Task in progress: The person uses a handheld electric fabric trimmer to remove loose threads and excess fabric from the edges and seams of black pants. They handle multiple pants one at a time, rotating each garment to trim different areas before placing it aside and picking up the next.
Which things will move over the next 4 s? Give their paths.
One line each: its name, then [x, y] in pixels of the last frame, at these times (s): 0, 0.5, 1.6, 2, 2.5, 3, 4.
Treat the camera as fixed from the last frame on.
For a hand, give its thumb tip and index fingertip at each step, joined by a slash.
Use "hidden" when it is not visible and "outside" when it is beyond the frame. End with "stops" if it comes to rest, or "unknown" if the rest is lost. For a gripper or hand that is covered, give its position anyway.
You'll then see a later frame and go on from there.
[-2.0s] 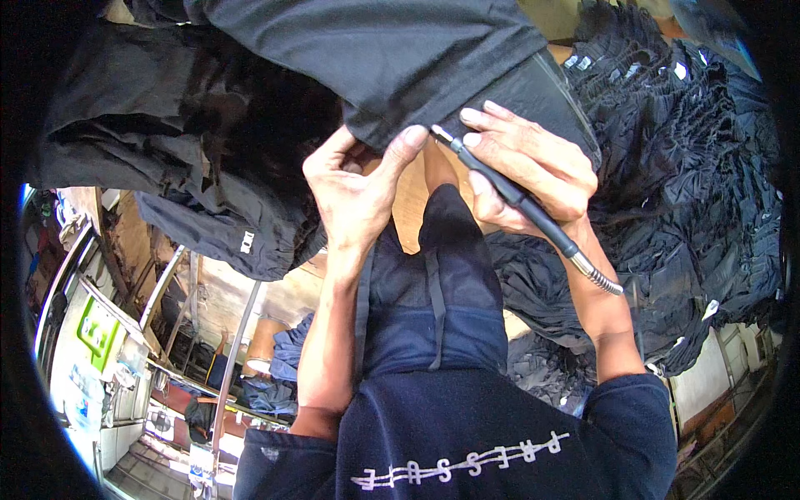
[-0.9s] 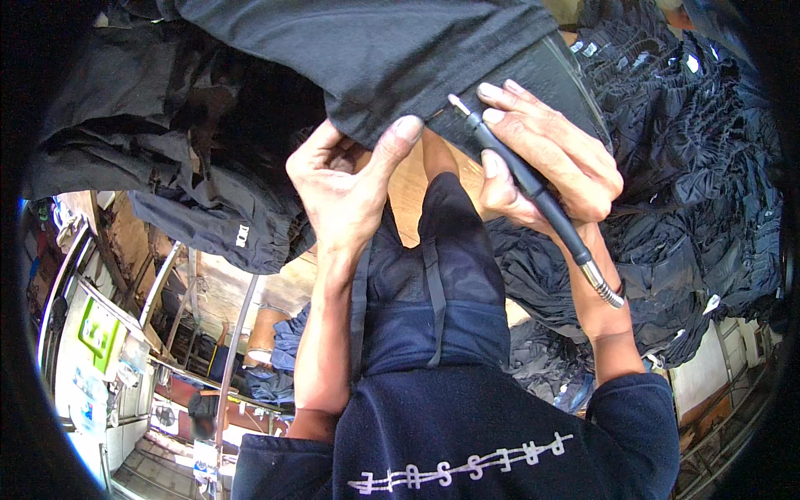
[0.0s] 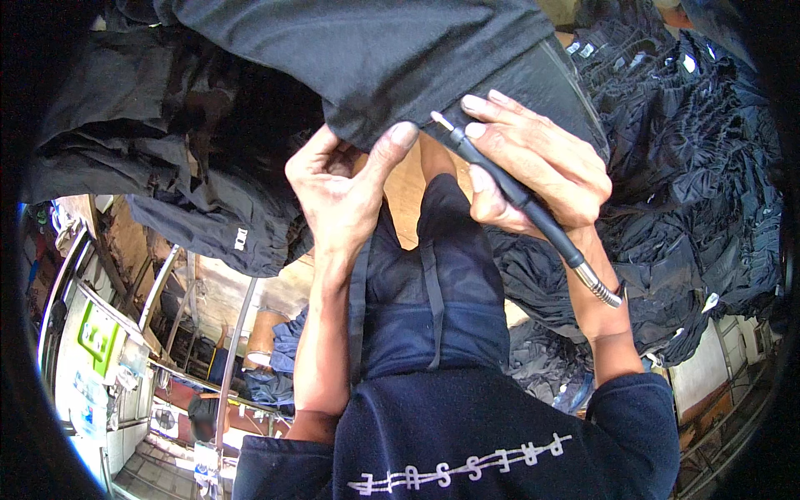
black handheld electric trimmer: [520, 197] [540, 184] [553, 180] [568, 161] [579, 152] stops
black pants with logo: [381, 50] [370, 47] [352, 43] [347, 24] [343, 21] [344, 23] [353, 29]
left hand: [407, 137]/[387, 107] [404, 135]/[387, 108] [396, 135]/[383, 114] [396, 131]/[383, 111] [397, 131]/[384, 116] [395, 132]/[382, 116] [392, 128]/[379, 109]
right hand: [482, 153]/[474, 130] [510, 137]/[508, 109] [519, 131]/[524, 101] [539, 115]/[546, 84] [552, 101]/[565, 68] [552, 102]/[559, 70] [544, 116]/[551, 84]

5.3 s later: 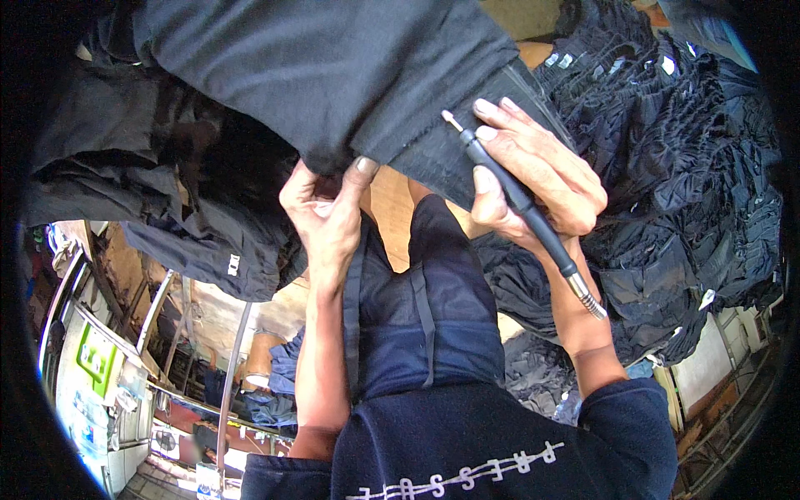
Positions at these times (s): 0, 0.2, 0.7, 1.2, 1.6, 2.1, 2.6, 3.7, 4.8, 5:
black handheld electric trimmer: [520, 200] [529, 194] [543, 183] [530, 193] [514, 207] [487, 223] [485, 225] [564, 186] [634, 302] [687, 300]
black pants with logo: [319, 65] [319, 65] [322, 64] [327, 66] [332, 73] [334, 77] [335, 71] [348, 33] [261, 240] [132, 412]
left hand: [367, 163]/[353, 143] [366, 161]/[353, 142] [369, 164]/[356, 142] [374, 162]/[361, 141] [380, 160]/[366, 137] [382, 161]/[368, 138] [382, 161]/[369, 140] outside [381, 287]/[358, 279] [217, 396]/[204, 387]
right hand: [487, 158]/[486, 133] [465, 168]/[491, 125] [514, 135]/[520, 103] [504, 147]/[504, 115] [483, 168]/[474, 140] [454, 193]/[444, 160] [451, 190]/[432, 169] [585, 165]/[601, 153] [630, 271]/[639, 266] [700, 257]/[710, 250]

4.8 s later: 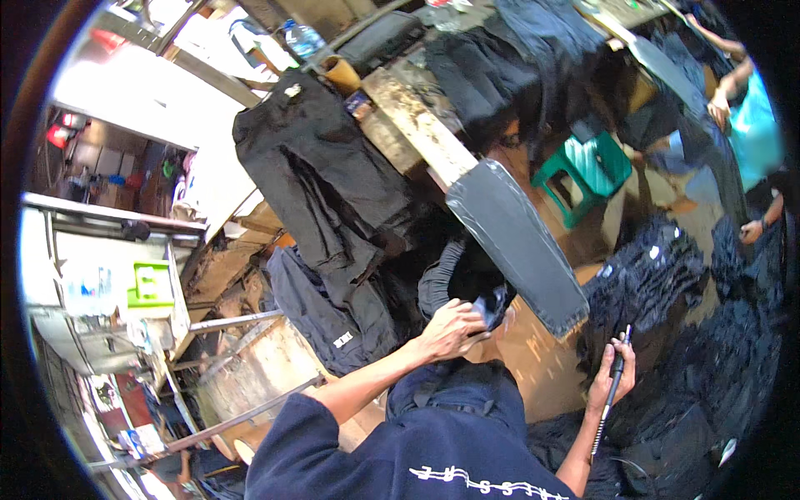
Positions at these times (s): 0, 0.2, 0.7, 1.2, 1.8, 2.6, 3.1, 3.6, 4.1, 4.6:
black handheld electric trimmer: [618, 369] [634, 335] [598, 304] [609, 382] [648, 325] [594, 412] [512, 382] [541, 293] [553, 276] [538, 262]
black pants with logo: [462, 285] [419, 278] [303, 155] [359, 177] stops
black pants with logo: [656, 278] [656, 278] [656, 278] [656, 278] [667, 336] [649, 363] [593, 337] [526, 246] [517, 235] [516, 230]
left hand: [488, 338]/[478, 333] [425, 312]/[418, 308] [215, 92]/[201, 84] [462, 289]/[470, 281] [583, 278]/[592, 273] [617, 332]/[648, 338] [569, 268]/[590, 285] [496, 204]/[488, 173] [482, 220]/[488, 187] [495, 232]/[498, 194]
right hand: [611, 348]/[617, 345] [631, 309]/[637, 306] [589, 277]/[596, 275] [622, 353]/[624, 354] [648, 304]/[666, 313] [603, 389]/[616, 396] [523, 359]/[533, 361] [530, 261]/[544, 258] [537, 249]/[549, 244] [524, 244]/[529, 232]

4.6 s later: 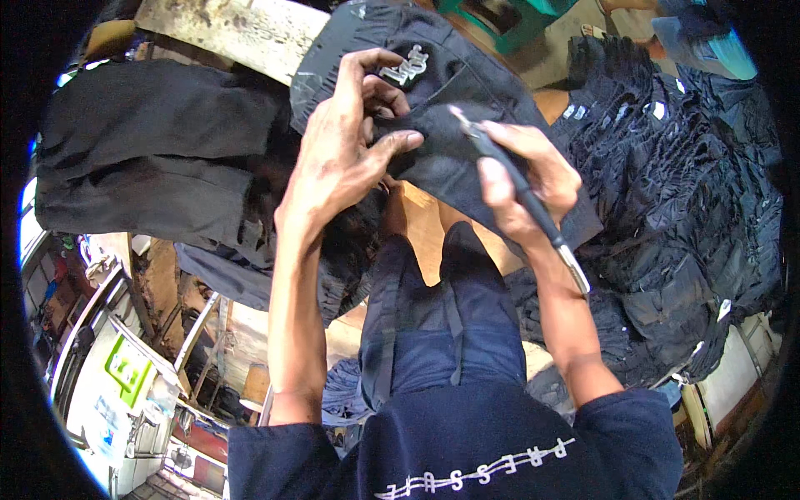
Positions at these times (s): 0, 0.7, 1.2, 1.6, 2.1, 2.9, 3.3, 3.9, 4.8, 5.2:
black handheld electric trimmer: [522, 194] [484, 184] [486, 180] [488, 175] [492, 180] [502, 175] [504, 169] [510, 168] [518, 161] [568, 213]
black pants with logo: [456, 125] [470, 109] [473, 107] [473, 106] [473, 107] [468, 109] [469, 107] [451, 129] [441, 126] [480, 142]
left hand: [415, 139]/[396, 62] [413, 136]/[380, 59] [414, 133]/[374, 55] [412, 135]/[370, 56] [412, 137]/[370, 55] [416, 136]/[370, 59] [415, 138]/[366, 59] [401, 143]/[369, 66] [421, 146]/[386, 66] [419, 134]/[345, 89]
right hand: [483, 157]/[489, 131] [449, 155]/[445, 129] [452, 154]/[449, 126] [459, 154]/[456, 121] [463, 152]/[462, 122] [474, 145]/[472, 119] [474, 142]/[475, 115] [479, 137]/[481, 110] [483, 115]/[487, 97] [536, 167]/[566, 150]

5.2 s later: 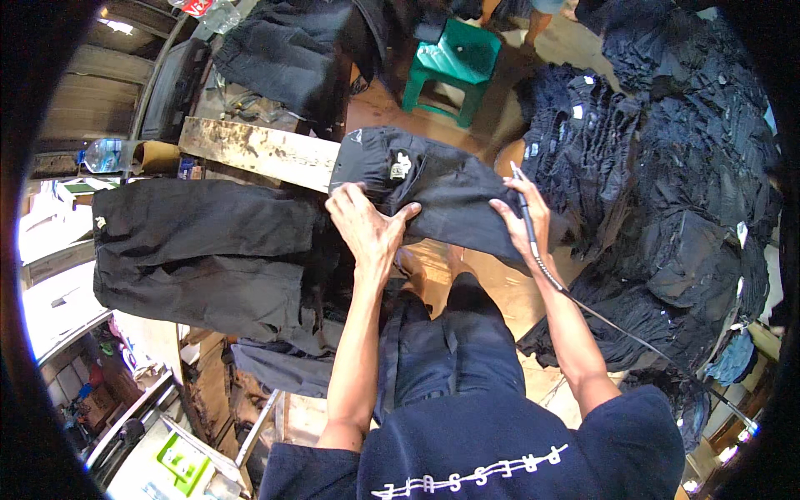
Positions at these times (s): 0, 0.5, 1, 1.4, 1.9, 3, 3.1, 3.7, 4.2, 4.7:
black handheld electric trimmer: [528, 219] [454, 161] [451, 189] [449, 187] [453, 189] [515, 198] [508, 198] [507, 176] [501, 221] [498, 249]
black pants with logo: [444, 194] [399, 180] [403, 193] [398, 199] [398, 195] [393, 189] [388, 185] [393, 183] [401, 200] [409, 208]
left hand: [413, 205]/[361, 188] [350, 164]/[288, 129] [380, 149]/[332, 121] [379, 148]/[333, 120] [377, 148]/[330, 120] [353, 119]/[325, 120] [341, 112]/[313, 112] [361, 155]/[320, 132] [450, 237]/[424, 239] [447, 244]/[418, 238]
right hand: [493, 199]/[507, 179] [416, 136]/[418, 123] [423, 178]/[415, 164] [420, 179]/[412, 166] [431, 181]/[421, 167] [474, 187]/[484, 163] [464, 188]/[477, 161] [469, 188]/[477, 162] [481, 217]/[477, 195] [482, 244]/[470, 233]

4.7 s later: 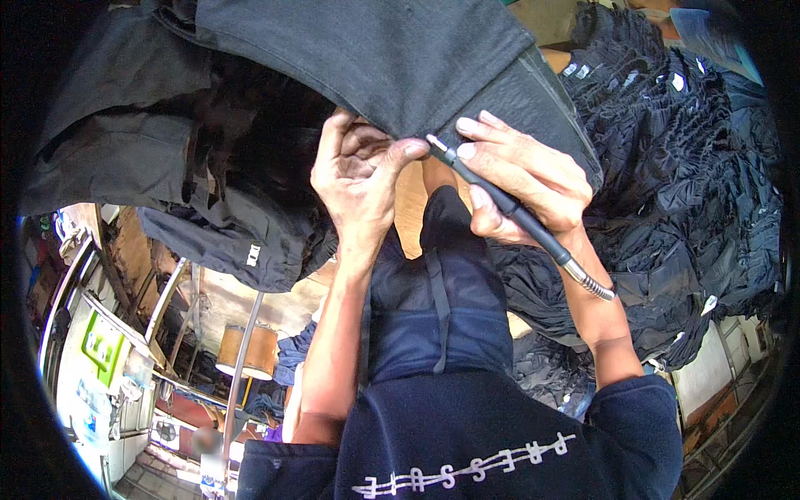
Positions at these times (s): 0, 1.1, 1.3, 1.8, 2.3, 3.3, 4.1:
black handheld electric trimmer: [510, 206] [524, 186] [528, 183] [517, 197] [537, 178] [549, 161] [543, 170]
left hand: [416, 141]/[367, 114] [418, 146]/[364, 110] [419, 145]/[365, 105] [412, 146]/[387, 139] [402, 137]/[385, 138] [400, 143]/[385, 132] [405, 143]/[388, 131]
right hand: [483, 179]/[470, 147] [503, 154]/[496, 122] [506, 151]/[500, 120] [491, 164]/[479, 137] [511, 147]/[506, 115] [527, 128]/[530, 93] [521, 139]/[518, 107]

